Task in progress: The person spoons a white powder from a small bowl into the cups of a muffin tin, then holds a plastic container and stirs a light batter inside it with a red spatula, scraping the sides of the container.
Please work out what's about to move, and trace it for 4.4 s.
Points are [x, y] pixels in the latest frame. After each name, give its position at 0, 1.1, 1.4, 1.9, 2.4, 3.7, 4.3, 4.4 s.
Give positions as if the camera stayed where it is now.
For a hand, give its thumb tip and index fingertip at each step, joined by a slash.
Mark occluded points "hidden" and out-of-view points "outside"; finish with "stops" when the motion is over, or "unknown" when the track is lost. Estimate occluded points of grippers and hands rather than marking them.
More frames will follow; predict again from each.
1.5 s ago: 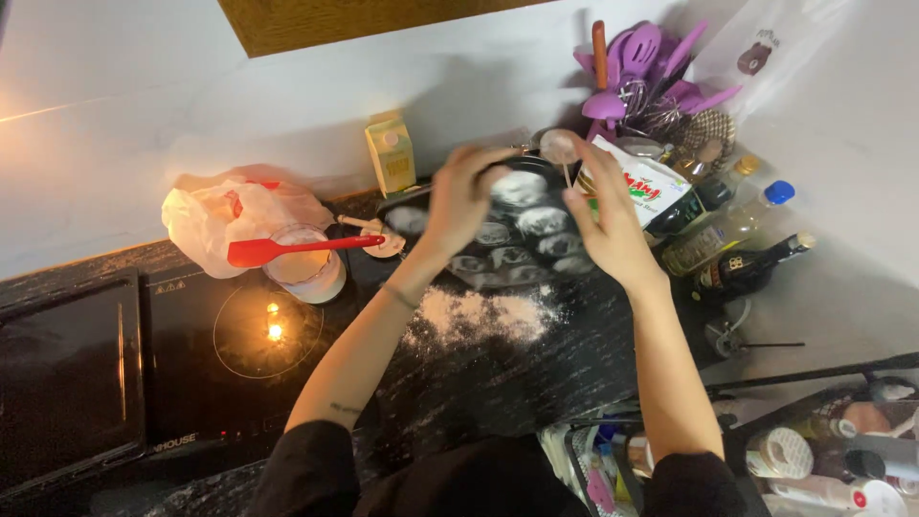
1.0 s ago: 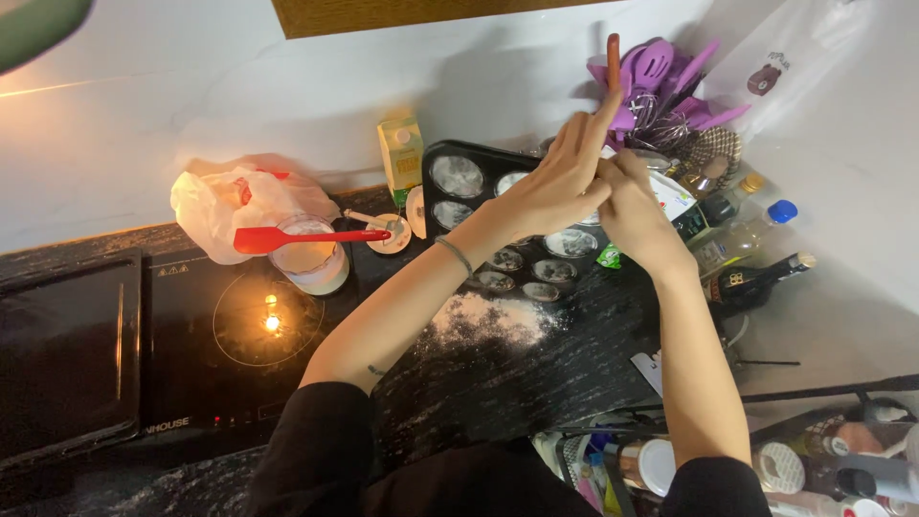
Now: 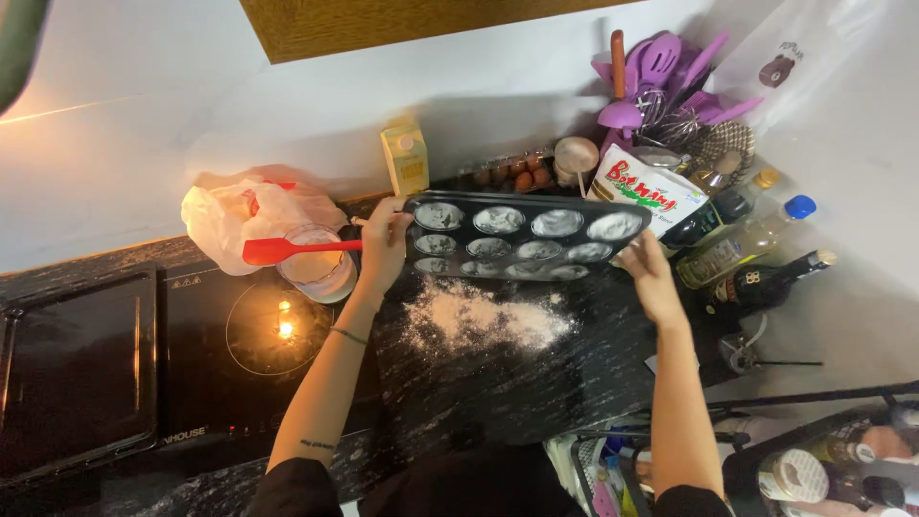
twelve-cup muffin tin: [520, 237] [514, 288] [513, 287] [511, 289] [521, 274] [238, 466] [244, 364] [240, 363]
left hand: [408, 214]/[408, 202] [402, 307]/[414, 293] [401, 307]/[413, 292] [402, 301]/[412, 287] [401, 264]/[406, 252] outside [183, 469]/[189, 461] [179, 471]/[185, 458]
right hand: [626, 253]/[631, 222] [623, 330]/[614, 313] [623, 332]/[613, 313] [621, 330]/[612, 313] [634, 279]/[635, 264] [390, 369]/[381, 365] [370, 402]/[369, 390] [374, 393]/[374, 380]

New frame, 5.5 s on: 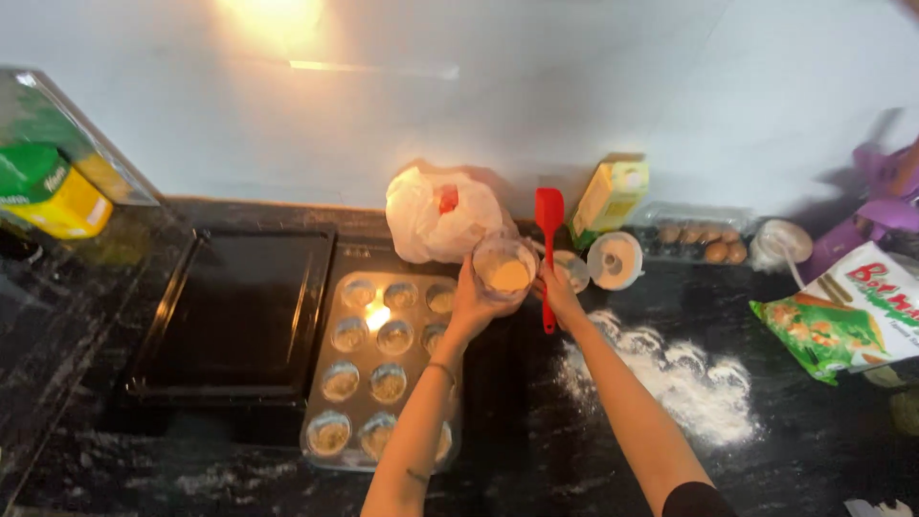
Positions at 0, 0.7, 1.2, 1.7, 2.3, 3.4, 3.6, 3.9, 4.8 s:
clear plastic batter container: [504, 270] [499, 367] [539, 388] [518, 388] [437, 456] [359, 451] [360, 445] [363, 440] [378, 438]
red silicone spatula: [549, 256] [519, 318] [557, 319] [533, 311] [458, 377] outside outside outside outside
left hand: [515, 305]/[471, 250] [516, 401]/[457, 353] [488, 409]/[480, 376] [450, 415]/[495, 381] outside/[397, 464] outside/[279, 454] outside/[285, 449] outside/[288, 446] outside/[306, 445]
right hand: [545, 262]/[533, 266] [523, 347]/[518, 337] [550, 378]/[541, 355] [542, 380]/[531, 364] [481, 399]/[466, 390] outside outside outside outside/[331, 504]

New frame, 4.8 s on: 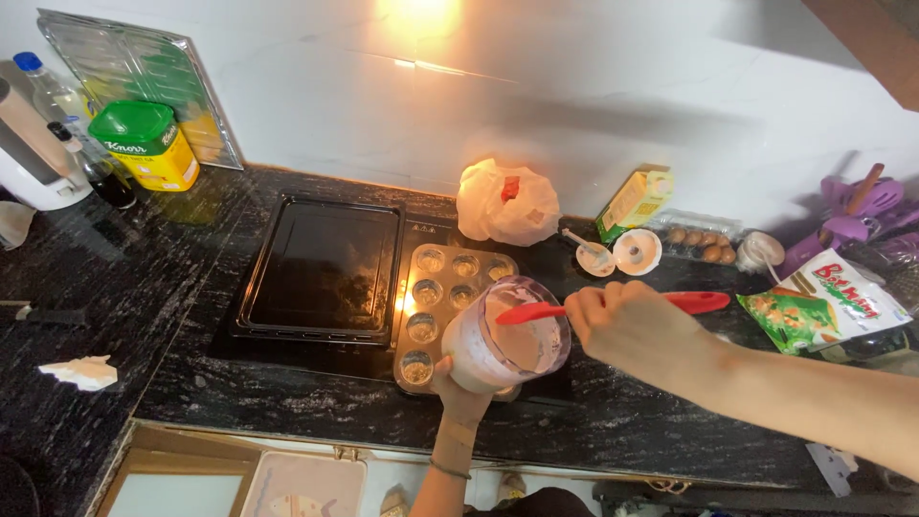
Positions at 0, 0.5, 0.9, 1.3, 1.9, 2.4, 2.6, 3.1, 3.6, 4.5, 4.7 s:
clear plastic batter container: [505, 336] [505, 339] [510, 348] [508, 345] [506, 350] [506, 353] [514, 356] [518, 348] [509, 340] [512, 340] [519, 342]
red silicone spatula: [600, 307] [612, 323] [614, 316] [619, 314] [622, 334] [628, 338] [626, 343] [592, 291] [577, 276] [574, 272] [580, 259]
left hand: [443, 357]/[476, 318] [445, 363]/[466, 319] [452, 373]/[465, 323] [451, 373]/[467, 325] [446, 375]/[466, 327] [446, 374]/[471, 331] [456, 370]/[486, 330] [453, 363]/[489, 320] [447, 354]/[492, 310] [444, 346]/[496, 312] [453, 346]/[502, 302]
right hand: [614, 318]/[594, 301] [617, 329]/[611, 319] [621, 331]/[612, 320] [622, 332]/[618, 326] [614, 344]/[605, 332] [627, 362]/[627, 363] [624, 366]/[625, 366] [597, 315]/[588, 309] [596, 304]/[553, 303] [588, 312]/[549, 298] [599, 306]/[570, 296]

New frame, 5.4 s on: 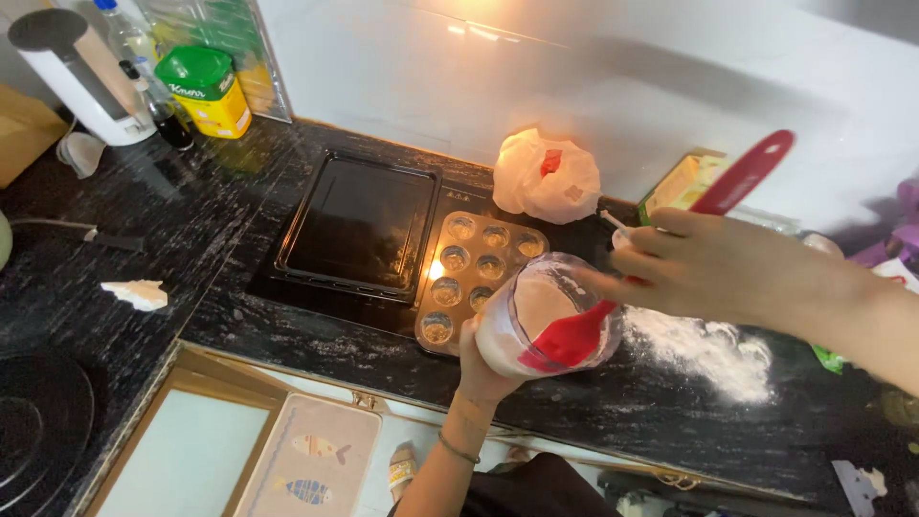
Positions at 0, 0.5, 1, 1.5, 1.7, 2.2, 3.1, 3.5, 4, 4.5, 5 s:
clear plastic batter container: [547, 319] [550, 331] [545, 321] [547, 322] [539, 323] [526, 316] [510, 309] stops
red silicone spatula: [646, 266] [652, 242] [669, 265] [648, 247] [667, 251] [632, 267] [638, 278] [624, 270] [631, 258] [624, 275] [650, 304]
left hand: [470, 313]/[525, 289] [472, 317]/[527, 290] [469, 313]/[519, 292] [473, 309]/[521, 283] [466, 308]/[518, 286] [457, 313]/[503, 288] [441, 316]/[483, 285] [445, 319]/[483, 290] [453, 325]/[478, 289] [450, 324]/[484, 292] [455, 332]/[480, 296]
right hand: [678, 258]/[581, 272] [667, 245]/[582, 262] [687, 267]/[615, 279] [654, 275]/[591, 251] [666, 279]/[601, 260] [626, 286]/[617, 275] [629, 292]/[615, 276] [621, 283]/[612, 275] [620, 275]/[613, 264] [622, 288]/[611, 278] [631, 319]/[629, 322]

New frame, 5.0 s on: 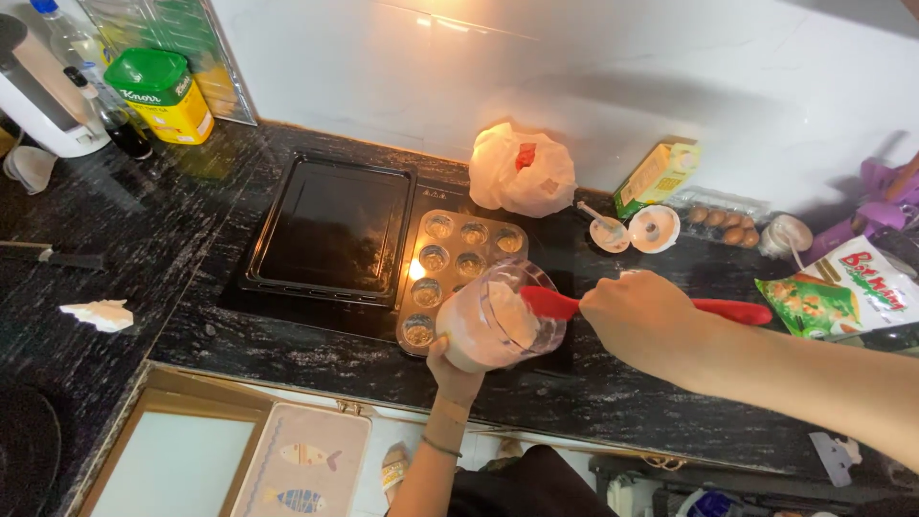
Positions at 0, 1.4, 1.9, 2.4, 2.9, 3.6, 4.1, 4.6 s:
clear plastic batter container: [501, 317] [503, 329] [510, 333] [517, 340] [516, 348] [516, 345] [513, 346] [514, 355]
red silicone spatula: [635, 307] [608, 308] [595, 289] [581, 305] [596, 336] [586, 317] [586, 320] [590, 343]
left hand: [441, 339]/[465, 301] [435, 338]/[478, 306] [436, 338]/[484, 300] [452, 340]/[501, 310] [455, 344]/[505, 314] stops
right hand: [616, 323]/[615, 325] [598, 324]/[587, 314] [580, 322]/[566, 309] [575, 336]/[558, 321] [584, 364]/[569, 347] [571, 345]/[556, 322] [569, 365]/[563, 331] [581, 372]/[573, 354]

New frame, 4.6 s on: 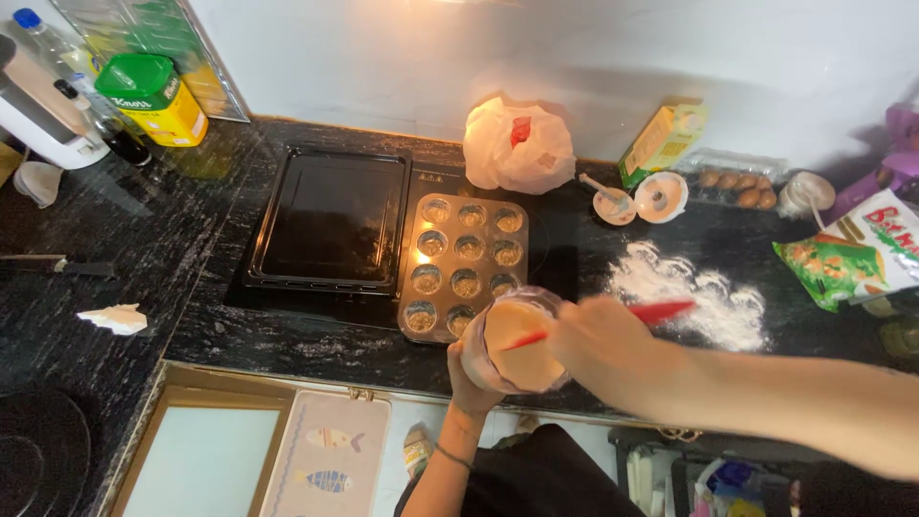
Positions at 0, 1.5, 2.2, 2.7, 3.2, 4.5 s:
clear plastic batter container: [517, 342] [504, 327] [504, 319] [513, 322] [523, 334] [518, 334]
red silicone spatula: [593, 326] [588, 307] [625, 293] [614, 283] [592, 288] [623, 289]
left hand: [457, 340]/[501, 305] [437, 350]/[469, 299] [436, 342]/[465, 299] [443, 342]/[479, 295] [452, 344]/[494, 300] [450, 348]/[488, 302]
right hand: [585, 357]/[576, 339] [599, 311]/[595, 311] [650, 310]/[639, 302] [596, 309]/[562, 281] [578, 313]/[540, 294] [611, 293]/[614, 306]

